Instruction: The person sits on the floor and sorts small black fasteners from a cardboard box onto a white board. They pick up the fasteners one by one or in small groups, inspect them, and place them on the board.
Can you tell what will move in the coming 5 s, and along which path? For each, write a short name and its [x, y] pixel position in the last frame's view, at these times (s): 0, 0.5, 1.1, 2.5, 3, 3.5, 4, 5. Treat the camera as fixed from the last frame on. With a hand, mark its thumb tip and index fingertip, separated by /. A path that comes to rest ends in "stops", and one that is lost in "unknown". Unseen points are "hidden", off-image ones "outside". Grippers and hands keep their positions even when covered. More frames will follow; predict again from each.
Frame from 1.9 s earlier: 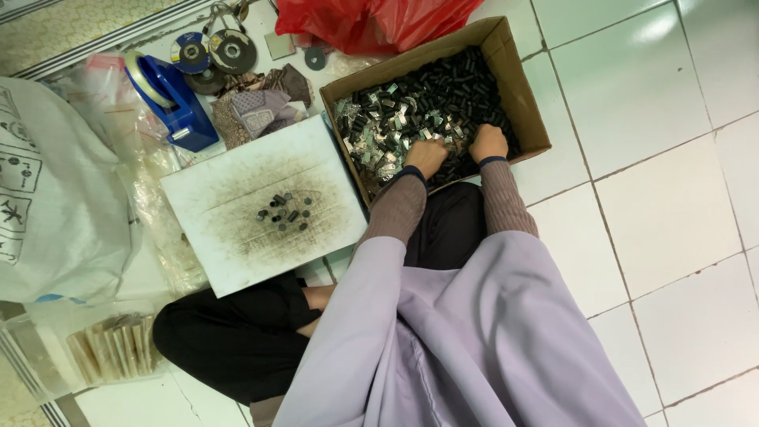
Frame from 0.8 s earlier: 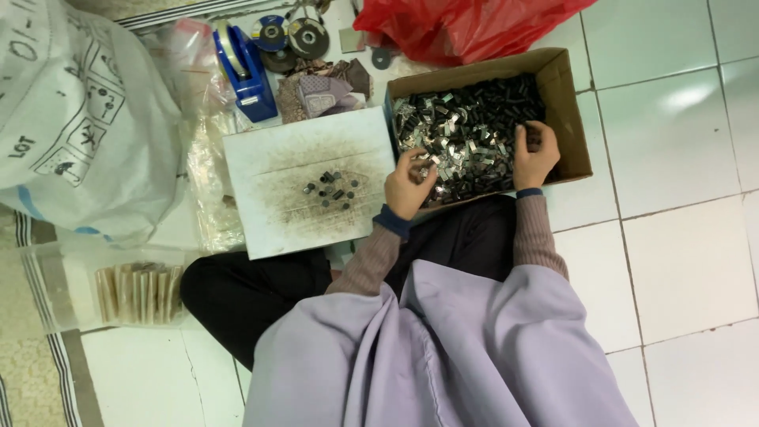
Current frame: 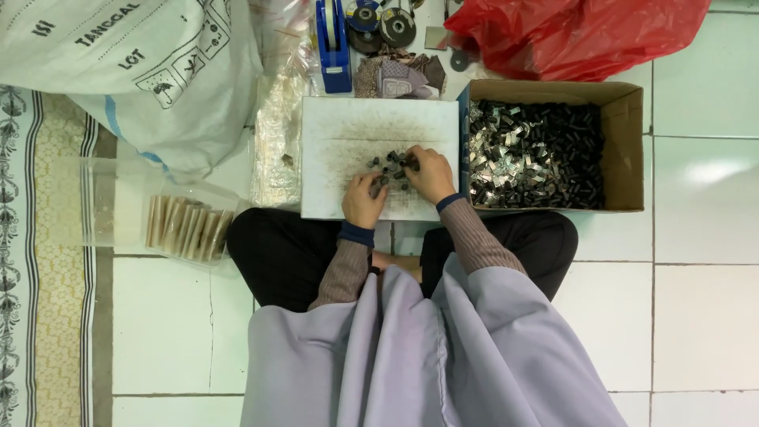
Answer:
left hand: [386, 185]/[380, 176] [453, 177]/[454, 169] [533, 190]/[541, 184] [498, 173]/[496, 160] [388, 179]/[384, 172] [379, 180]/[374, 170] [531, 176]/[535, 163] [523, 189]/[519, 183]
right hand: [407, 169]/[408, 157] [510, 143]/[513, 134] [570, 180]/[575, 173] [556, 167]/[561, 161] [432, 170]/[429, 159] [418, 170]/[420, 148] [578, 166]/[591, 156] [549, 183]/[549, 184]

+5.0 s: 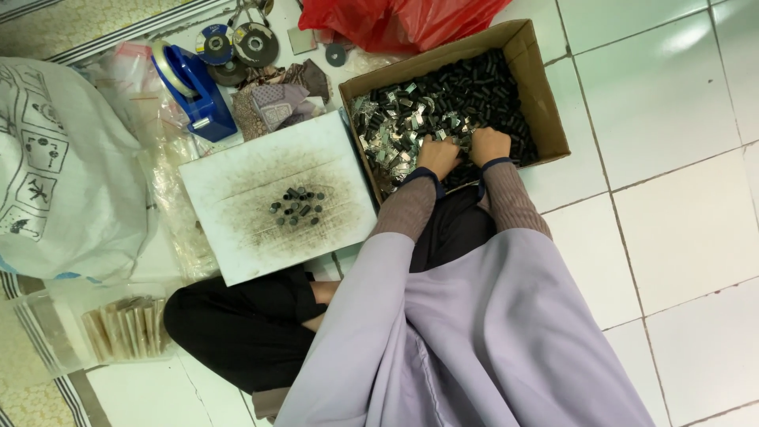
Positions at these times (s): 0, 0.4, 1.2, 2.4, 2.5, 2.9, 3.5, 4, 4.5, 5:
left hand: [458, 160]/[452, 155] [460, 154]/[456, 145] [315, 200]/[302, 191] [294, 223]/[282, 216] [293, 226]/[281, 217] [391, 200]/[387, 190] [446, 170]/[454, 165] [447, 162]/[451, 156] [449, 169]/[445, 168] [447, 141]/[447, 127]
right hand: [479, 147]/[480, 147] [481, 146]/[482, 148] [424, 136]/[425, 122] [338, 187]/[338, 176] [365, 173]/[367, 161] [496, 129]/[506, 117] [470, 159]/[471, 156] [469, 159]/[474, 156] [478, 142]/[484, 143] [479, 134]/[476, 124]

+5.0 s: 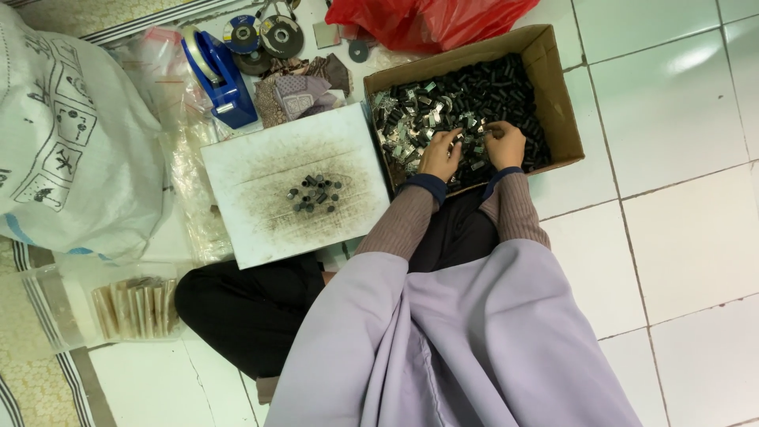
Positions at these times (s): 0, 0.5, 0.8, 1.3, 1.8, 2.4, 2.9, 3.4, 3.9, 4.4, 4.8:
left hand: [458, 140]/[458, 127] [402, 169]/[395, 160] [310, 213]/[302, 208] [307, 206]/[293, 199] [298, 207]/[294, 200] [314, 207]/[302, 201] [323, 197]/[317, 191] [316, 202]/[301, 187] [251, 202]/[236, 192] [243, 211]/[224, 204] [211, 213]/[203, 215]
right hand: [489, 137]/[487, 127] [468, 130]/[480, 114] [346, 192]/[341, 184] [343, 188]/[339, 185] [333, 203]/[334, 186] [329, 208]/[333, 186] [341, 191]/[333, 188] [340, 188]/[338, 165] [254, 211]/[243, 200] [220, 198]/[217, 193] [215, 202]/[207, 187]

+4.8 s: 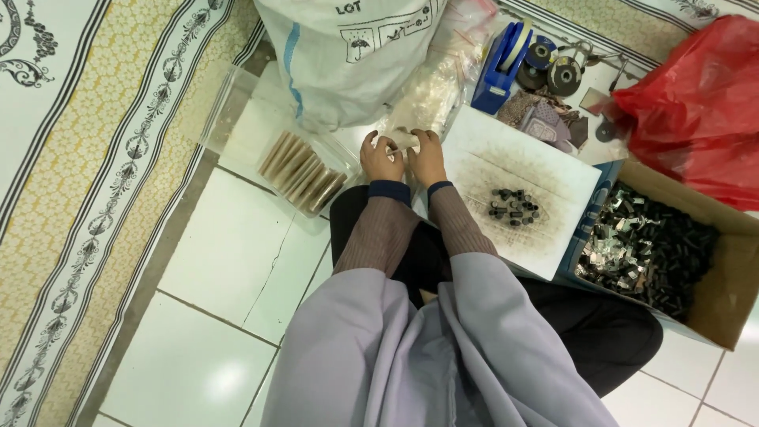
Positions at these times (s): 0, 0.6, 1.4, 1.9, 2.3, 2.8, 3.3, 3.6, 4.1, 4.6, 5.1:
small clear plastic bag: [400, 139] [402, 147] [431, 134] [499, 189] [523, 219] [499, 203] [476, 194] [484, 193] [514, 220] [502, 204] [473, 193]
left hand: [396, 151]/[394, 149] [389, 151]/[369, 133] [420, 156]/[414, 134] [470, 200]/[465, 192] [500, 220]/[497, 201] [510, 248]/[508, 222] [500, 241]/[496, 228] [507, 252]/[504, 231] [485, 227]/[478, 215] [470, 217]/[482, 213] [459, 174]/[455, 172]
right hand: [413, 147]/[415, 132] [418, 147]/[416, 138] [426, 165]/[416, 166] [522, 194]/[553, 164] [557, 220]/[566, 239] [500, 239]/[507, 242] [499, 246]/[508, 238] [495, 243]/[498, 242] [548, 229]/[547, 227] [522, 226]/[529, 223] [483, 219]/[485, 204]

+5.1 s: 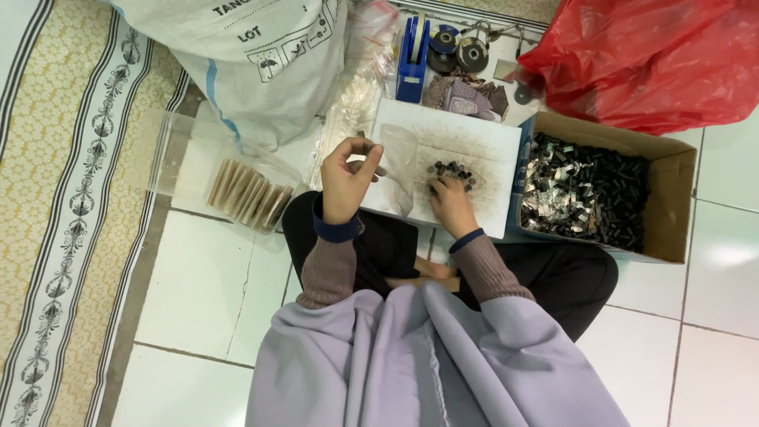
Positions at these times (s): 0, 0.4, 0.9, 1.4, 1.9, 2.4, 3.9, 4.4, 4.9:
small clear plastic bag: [397, 164] [409, 145] [439, 157] [442, 156] [449, 142] [444, 141] [426, 149] [431, 161] [442, 158]
small bunch of black fasteners: hidden [442, 184] [475, 152] [463, 140] [468, 144] [442, 142] hidden hidden hidden
small black fastener: hidden hidden hidden hidden hidden hidden [457, 143] [440, 151] [456, 148]
left hand: [379, 149]/[377, 148] [396, 149]/[391, 149] [432, 161]/[426, 158] [435, 136]/[430, 140] [441, 141]/[434, 145] [433, 134]/[427, 123] [406, 141]/[404, 150] [432, 152]/[428, 159] [441, 153]/[439, 159]
right hand: [433, 195]/[431, 180] [443, 187]/[439, 177] [469, 161]/[478, 143] [461, 144]/[465, 131] [470, 149]/[462, 134] [471, 136]/[461, 122] [453, 150]/[454, 138] [437, 156]/[434, 147] [454, 151]/[451, 145]

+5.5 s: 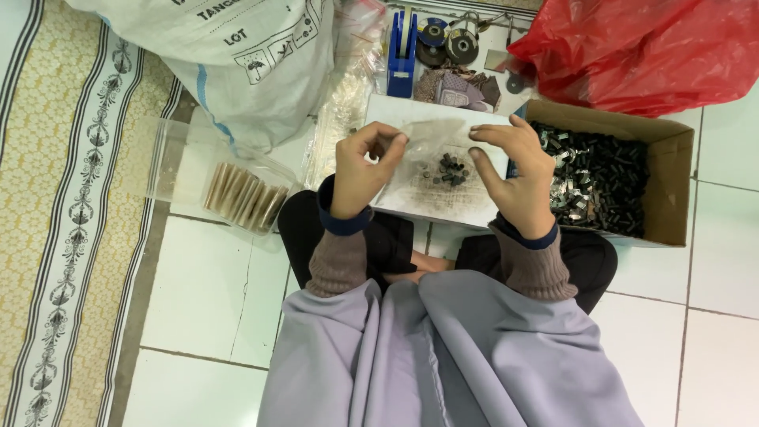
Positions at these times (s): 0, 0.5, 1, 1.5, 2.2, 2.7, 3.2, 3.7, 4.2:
small clear plastic bag: [429, 142] [419, 139] [405, 136] [433, 147] [432, 153] [437, 144] [424, 148] [444, 148] [444, 148]
small bunch of black fasteners: hidden hidden [446, 159] [469, 137] [439, 142] [435, 148] [439, 148] hidden hidden
left hand: [404, 139]/[405, 141] [393, 128]/[394, 130] [386, 127]/[386, 130] [408, 136]/[410, 140] [427, 142]/[427, 145] [425, 138]/[427, 138] [389, 128]/[398, 134] [426, 141]/[425, 136] [421, 138]/[422, 137]
right hand: [473, 148]/[472, 136] [484, 160]/[490, 143] [440, 168]/[438, 162] [467, 149]/[466, 141] [438, 149]/[442, 137] [444, 140]/[446, 134] [507, 120]/[510, 109] [488, 147]/[492, 140] [518, 154]/[529, 139]

